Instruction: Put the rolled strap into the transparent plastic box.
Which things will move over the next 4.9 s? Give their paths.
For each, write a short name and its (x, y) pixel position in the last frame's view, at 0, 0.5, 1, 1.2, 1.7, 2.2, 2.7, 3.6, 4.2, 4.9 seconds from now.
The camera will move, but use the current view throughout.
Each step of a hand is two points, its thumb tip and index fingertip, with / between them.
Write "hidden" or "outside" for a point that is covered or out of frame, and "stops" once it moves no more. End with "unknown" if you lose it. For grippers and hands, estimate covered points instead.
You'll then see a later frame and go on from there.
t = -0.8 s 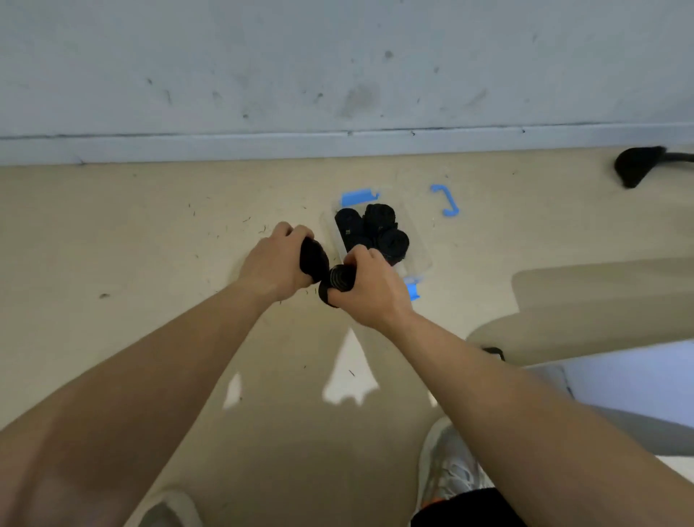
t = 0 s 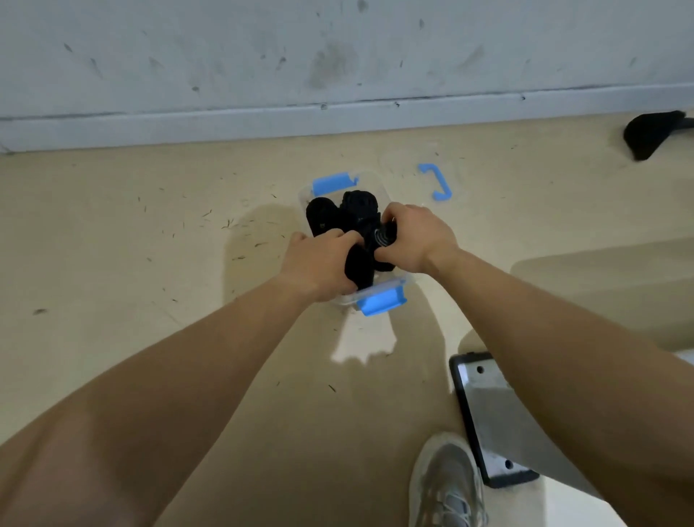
black rolled strap: (358, 266) (352, 277) (352, 280) (319, 311) stops
black rolled strap: (384, 237) (380, 248) (383, 269) (326, 270) stops
transparent plastic box with blue latches: (354, 241) (354, 241) (354, 241) (353, 242) (298, 283) (283, 295) stops
transparent lid with blue handle: (427, 181) (427, 181) (427, 181) (427, 181) (427, 181) (427, 181) (427, 181) (248, 248) (266, 288) (267, 298)
left hand: (357, 279)/(359, 245) (366, 263)/(358, 261) (358, 269)/(359, 230) (344, 249)/(335, 231) (274, 325)/(302, 315) (284, 240)/(292, 230) (321, 218)/(330, 213) (160, 231)/(158, 224) (205, 274)/(199, 305) (208, 294)/(190, 299)
right hand: (380, 251)/(386, 228) (387, 259)/(377, 244) (399, 260)/(391, 262) (403, 255)/(393, 247) (368, 307)/(372, 289) (380, 251)/(387, 233) (410, 243)/(406, 233) (314, 166)/(320, 158) (341, 281)/(355, 270) (340, 292)/(352, 294)

